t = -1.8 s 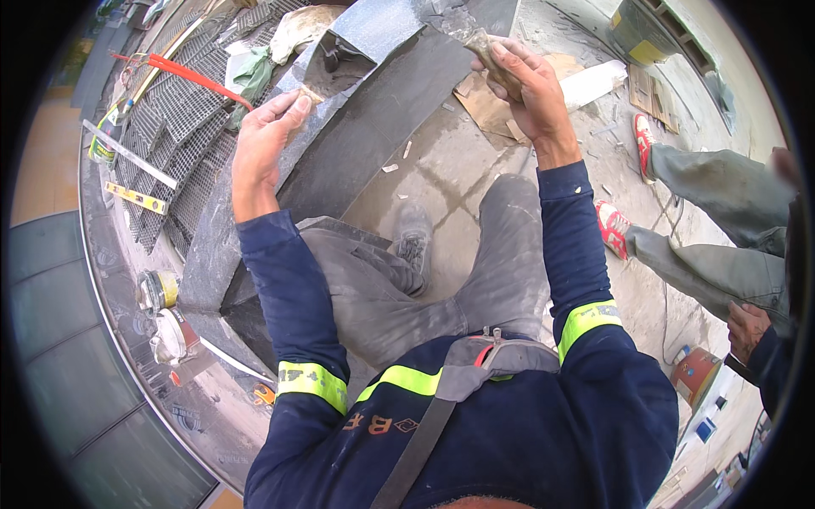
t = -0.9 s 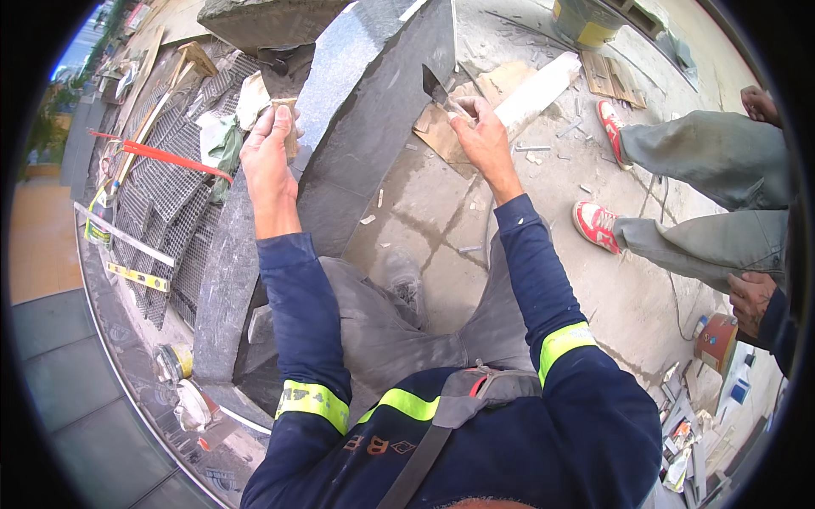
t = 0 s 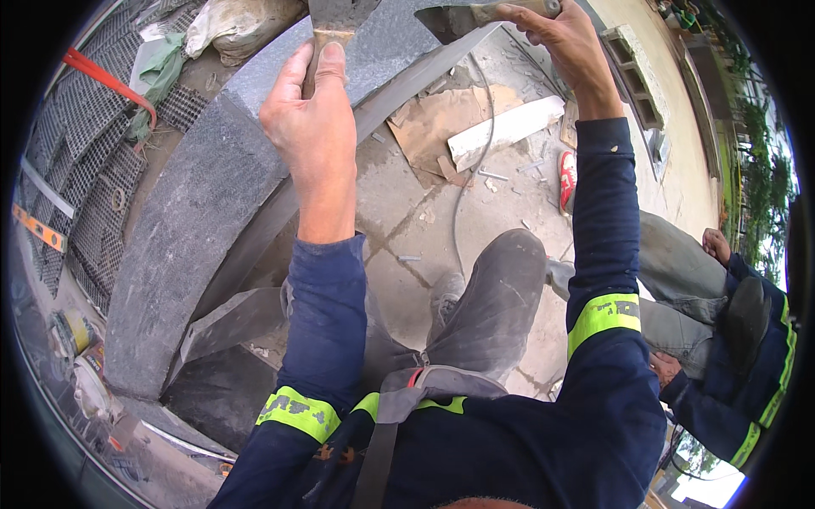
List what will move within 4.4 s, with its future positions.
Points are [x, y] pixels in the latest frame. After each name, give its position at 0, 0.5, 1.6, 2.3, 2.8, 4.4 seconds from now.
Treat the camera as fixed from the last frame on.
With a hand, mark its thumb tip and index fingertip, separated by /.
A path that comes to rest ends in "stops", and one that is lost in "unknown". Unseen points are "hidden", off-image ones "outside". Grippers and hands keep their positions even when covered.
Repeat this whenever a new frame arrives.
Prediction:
wide putty knife with wooden handle: [334, 28] [271, 78] [211, 165] [358, 131] [243, 155] [356, 123]
narrow putty knife: [481, 15] [444, 14] [463, 0] outside [415, 6] [416, 6]
left hand: [331, 45]/[326, 40] [274, 104]/[253, 100] [228, 197]/[197, 191] [359, 158]/[337, 138] [255, 174]/[242, 146] [355, 152]/[338, 129]
right hand: [511, 4]/outside outside outside outside outside outside

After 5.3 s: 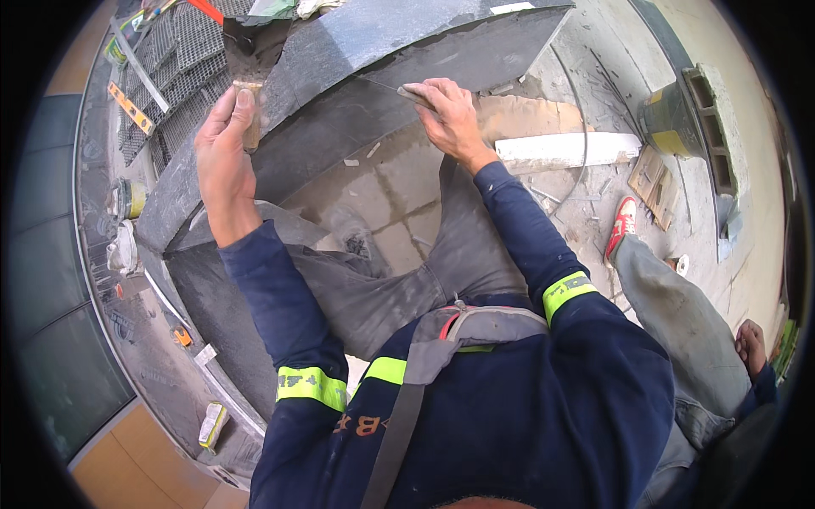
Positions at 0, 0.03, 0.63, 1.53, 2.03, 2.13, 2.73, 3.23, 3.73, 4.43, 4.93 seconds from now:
wide putty knife with wooden handle: [248, 79] [248, 79] [259, 72] [264, 69] [269, 68] [268, 69] [350, 99] [301, 46] stops
narrow putty knife: [402, 92] [402, 90] [414, 77] [442, 65] [455, 62] [467, 68] [442, 84] [490, 68] [442, 61] [425, 67] [409, 75]
left hand: [243, 91]/[244, 80] [243, 94]/[244, 83] [253, 88]/[254, 78] [258, 85]/[258, 75] [262, 82]/[263, 72] [262, 83]/[263, 73] [337, 110]/[344, 94] [294, 59]/[300, 48] stops
right hand: [422, 107]/[411, 85] [421, 106]/[411, 85] [427, 91]/[422, 71] [453, 80]/[452, 60] [465, 77]/[467, 59] [469, 83]/[473, 65] [471, 88]/[446, 75] [487, 77]/[502, 65] [432, 78]/[448, 60] [420, 89]/[431, 67] [402, 99]/[414, 74]

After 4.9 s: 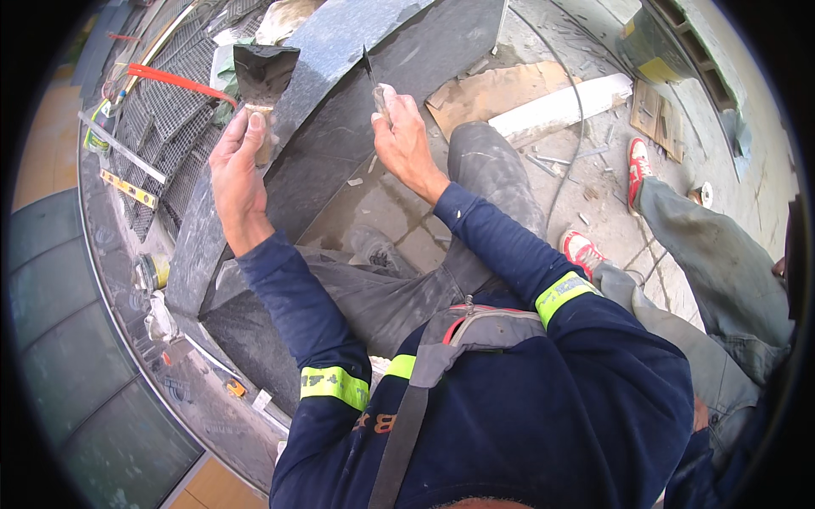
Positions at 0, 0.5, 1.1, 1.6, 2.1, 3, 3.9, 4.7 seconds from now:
wide putty knife with wooden handle: [260, 102] [259, 102] [255, 107] [304, 142] [286, 65] [316, 34] [308, 34] [311, 30]
narrow putty knife: [377, 90] [358, 108] [340, 134] [380, 95] [476, 46] [443, 57] [420, 41] [416, 63]
left hand: [255, 116]/[256, 103] [254, 117]/[255, 102] [250, 121]/[252, 107] [287, 153]/[291, 137] [286, 77]/[293, 67] [330, 55]/[305, 52] [324, 60]/[309, 52] [322, 55]/[307, 47]
right hand: [378, 116]/[382, 88] [362, 136]/[364, 105] [350, 161]/[347, 128] [418, 115]/[387, 83] [478, 67]/[480, 38] [440, 64]/[444, 64] [417, 52]/[424, 51] [412, 77]/[420, 70]

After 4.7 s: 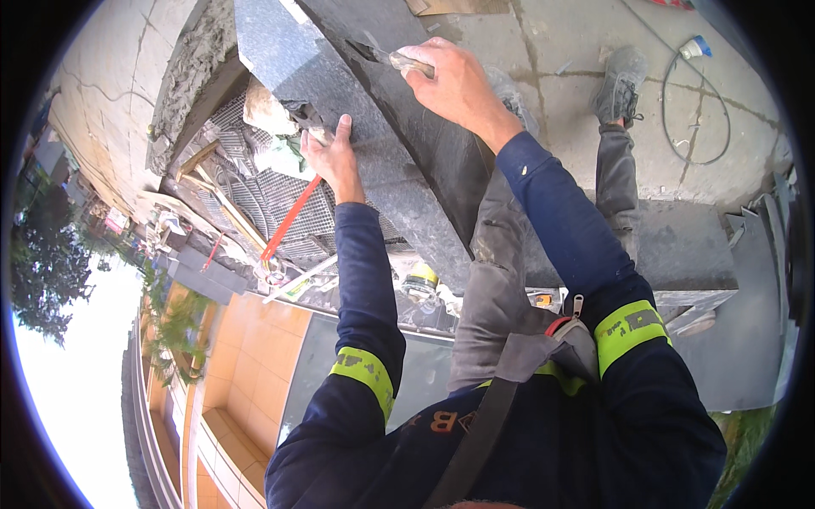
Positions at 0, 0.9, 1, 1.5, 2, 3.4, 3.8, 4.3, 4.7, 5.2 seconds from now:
wide putty knife with wooden handle: [315, 126] [314, 125] [314, 126] [314, 124] [312, 123] [387, 145] [338, 138] [354, 127] [346, 129] [342, 126]
narrow putty knife: [395, 60] [404, 100] [410, 88] [404, 98] [422, 109] [435, 124] [408, 54] [367, 50] [402, 61] [400, 99]
left hand: [345, 118]/[333, 130] [346, 118]/[331, 124] [344, 118]/[330, 122] [346, 117]/[329, 122] [344, 116]/[326, 122] [400, 161]/[390, 153] [362, 141]/[344, 145] [372, 134]/[350, 130] [371, 133]/[334, 124] [369, 134]/[332, 124]
right hand: [412, 71]/[403, 56] [428, 110]/[416, 93] [429, 99]/[418, 84] [424, 105]/[415, 89] [441, 117]/[434, 104] [467, 136]/[440, 116] [432, 67]/[415, 46] [377, 59]/[376, 41] [413, 70]/[411, 51] [414, 107]/[408, 94]

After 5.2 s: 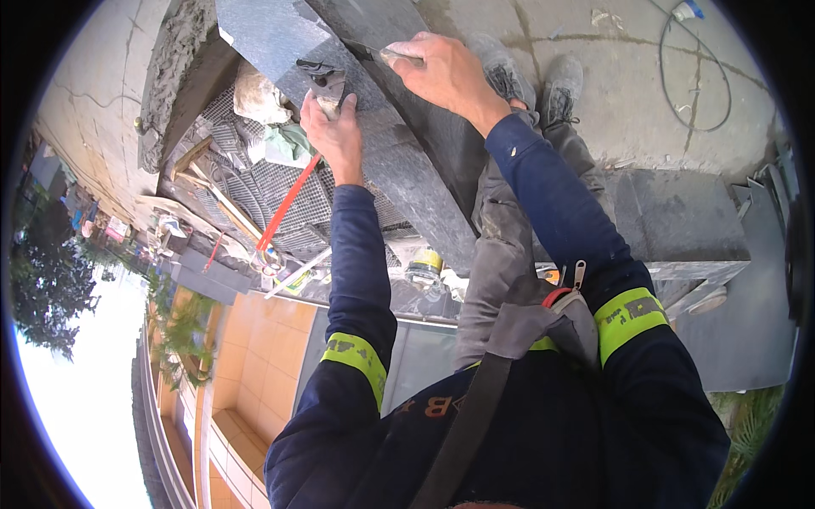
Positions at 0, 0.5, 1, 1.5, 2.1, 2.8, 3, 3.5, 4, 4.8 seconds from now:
wide putty knife with wooden handle: [327, 93] [332, 98] [335, 99] [335, 98] [336, 97] [336, 99] [336, 99] [337, 95] [387, 162] [376, 223]
narrow putty knife: [385, 55] [421, 83] [420, 108] [430, 121] [430, 104] [450, 149] [452, 154] [462, 158] [435, 139] [450, 169]
left hand: [355, 99]/[316, 92] [359, 104]/[320, 95] [363, 104]/[326, 95] [366, 103]/[330, 95] [364, 102]/[330, 94] [361, 104]/[328, 96] [361, 104]/[327, 96] [364, 101]/[334, 93] [409, 172]/[386, 169] [394, 222]/[391, 236]
right hand: [399, 62]/[393, 51] [435, 89]/[429, 79] [433, 118]/[427, 106] [443, 128]/[434, 115] [445, 112]/[435, 99] [461, 160]/[451, 146] [465, 162]/[453, 148] [474, 165]/[462, 152] [467, 151]/[436, 121] [463, 180]/[445, 159]

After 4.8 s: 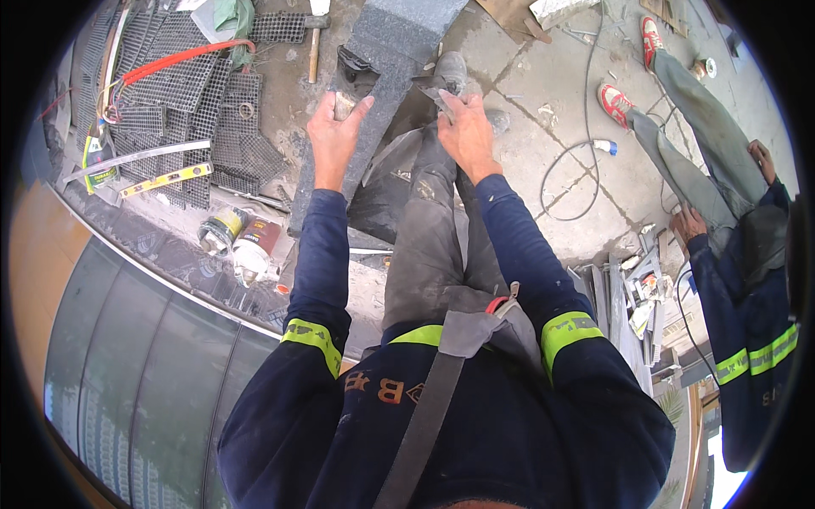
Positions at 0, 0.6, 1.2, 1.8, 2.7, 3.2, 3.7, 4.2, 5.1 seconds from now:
wide putty knife with wooden handle: [348, 92] [339, 109] [314, 83] [420, 10] [634, 7] outside outside outside outside
narrow putty knife: [441, 102] [424, 94] [509, 89] [485, 31] [706, 20] outside outside outside outside
left hand: [369, 101]/[345, 114] [358, 115]/[339, 126] [325, 102]/[314, 95] [420, 43]/[405, 24] [642, 16]/[626, 13] outside outside outside outside
right hand: [443, 116]/[445, 94] [422, 111]/[428, 90] [512, 99]/[507, 90] [489, 59]/[493, 51] unknown

